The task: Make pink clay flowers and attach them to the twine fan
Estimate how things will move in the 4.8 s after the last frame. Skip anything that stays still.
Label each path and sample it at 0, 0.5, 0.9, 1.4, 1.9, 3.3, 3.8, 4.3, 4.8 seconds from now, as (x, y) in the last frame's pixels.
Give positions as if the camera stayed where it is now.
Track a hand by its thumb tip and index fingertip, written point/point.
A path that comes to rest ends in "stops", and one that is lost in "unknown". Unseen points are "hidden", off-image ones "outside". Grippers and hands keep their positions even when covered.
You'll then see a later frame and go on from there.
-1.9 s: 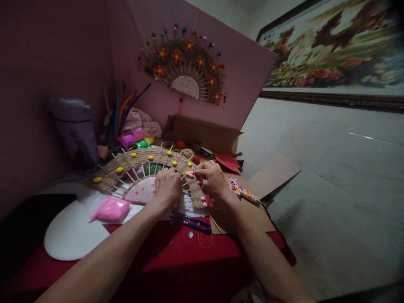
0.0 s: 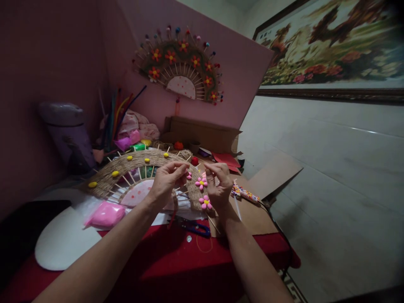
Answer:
left hand: (190, 165)/(188, 166) (190, 169)/(189, 167) (193, 173)/(189, 173) (193, 177)/(186, 175) (192, 174)/(186, 173) (193, 170)/(190, 178) (193, 170)/(187, 181) stops
right hand: (209, 171)/(204, 165) (193, 178)/(193, 170) (194, 177)/(190, 174) (192, 178)/(191, 180) (192, 177)/(192, 177) stops

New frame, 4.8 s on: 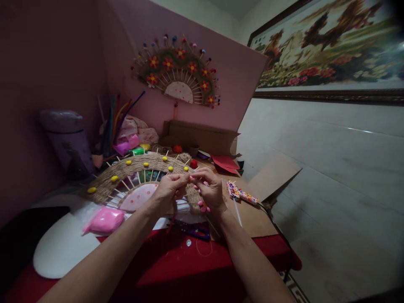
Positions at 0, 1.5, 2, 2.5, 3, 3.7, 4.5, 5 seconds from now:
small pink clay petal: (191, 178) (190, 178) (190, 178) (190, 179) (190, 178) (190, 178) (182, 173) (183, 177)
left hand: (192, 175)/(187, 185) (192, 175)/(184, 186) (192, 176)/(186, 185) (191, 175)/(187, 183) (192, 176)/(187, 184) (192, 176)/(185, 184) (182, 175)/(183, 174) (182, 178)/(181, 179)
right hand: (191, 179)/(190, 178) (190, 179)/(190, 180) (191, 179)/(191, 179) (190, 179)/(191, 179) (190, 179)/(191, 178) (191, 179)/(192, 179) (205, 165)/(203, 170) (199, 166)/(198, 169)

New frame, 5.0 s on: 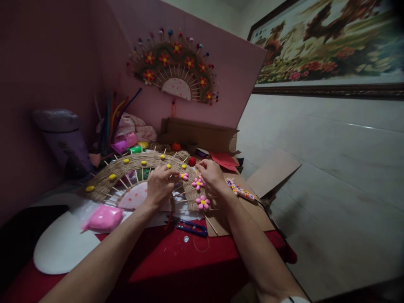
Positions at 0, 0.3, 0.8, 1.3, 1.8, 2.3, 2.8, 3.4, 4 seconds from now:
left hand: (179, 176)/(179, 177) (179, 179)/(179, 180) (180, 180)/(179, 181) (180, 178)/(179, 179) (180, 179)/(179, 181) (181, 177)/(177, 180) (181, 179)/(178, 180) (182, 179)/(180, 181) (177, 182)/(174, 188)
right hand: (197, 164)/(196, 167) (196, 167)/(194, 171) (193, 167)/(192, 172) (192, 167)/(191, 172) (193, 168)/(190, 174) (192, 168)/(189, 173) (192, 168)/(190, 173) (192, 169)/(189, 173) (192, 182)/(181, 180)

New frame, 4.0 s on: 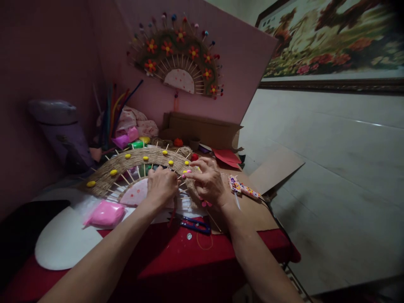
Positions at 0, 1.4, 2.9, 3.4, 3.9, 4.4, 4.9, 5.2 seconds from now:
small pink clay petal: hidden hidden hidden hidden (199, 165) (191, 172) (195, 171) (195, 168)
small lump of pink clay: hidden hidden (189, 173) (189, 172) (183, 168) (187, 173) (182, 164) (185, 169)
left hand: (180, 179)/(176, 184) (177, 179)/(175, 185) (192, 172)/(190, 173) (190, 175)/(186, 173) (186, 165)/(183, 169) (191, 168)/(188, 172) (185, 162)/(183, 169) (185, 170)/(184, 167)
right hand: (195, 179)/(184, 176) (186, 177)/(182, 175) (189, 175)/(189, 174) (192, 176)/(194, 177) (204, 163)/(202, 165) (193, 172)/(194, 170) (193, 172)/(193, 175) (197, 168)/(196, 167)

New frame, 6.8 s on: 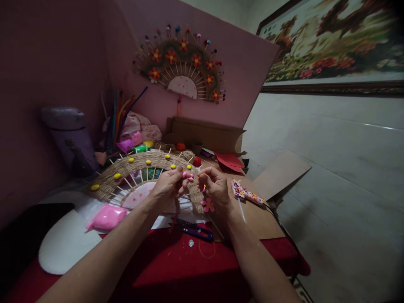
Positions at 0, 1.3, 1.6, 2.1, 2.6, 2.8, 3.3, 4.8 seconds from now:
left hand: (189, 166)/(189, 178) (194, 172)/(188, 183) (193, 171)/(187, 184) (197, 175)/(188, 184) stops
right hand: (200, 173)/(199, 178) (193, 179)/(193, 179) (192, 178)/(193, 179) (192, 180)/(193, 177) (193, 179)/(195, 180) (193, 179)/(194, 171) (194, 180)/(190, 170) (194, 178)/(193, 175)

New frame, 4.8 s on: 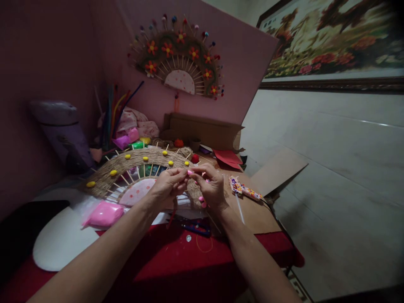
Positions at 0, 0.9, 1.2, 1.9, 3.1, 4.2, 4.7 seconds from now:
small pink clay petal: (189, 173) (189, 172) (190, 172) (190, 172) (190, 173) (193, 161) (234, 147)
left hand: (192, 172)/(187, 178) (190, 171)/(187, 177) (192, 169)/(188, 177) (193, 171)/(189, 179) (193, 171)/(187, 179) (172, 183)/(174, 185) (176, 180)/(174, 184)
right hand: (191, 174)/(190, 171) (193, 176)/(188, 166) (193, 174)/(189, 170) (191, 174)/(191, 171) (191, 174)/(190, 174) (192, 162)/(193, 162) (233, 147)/(234, 147)

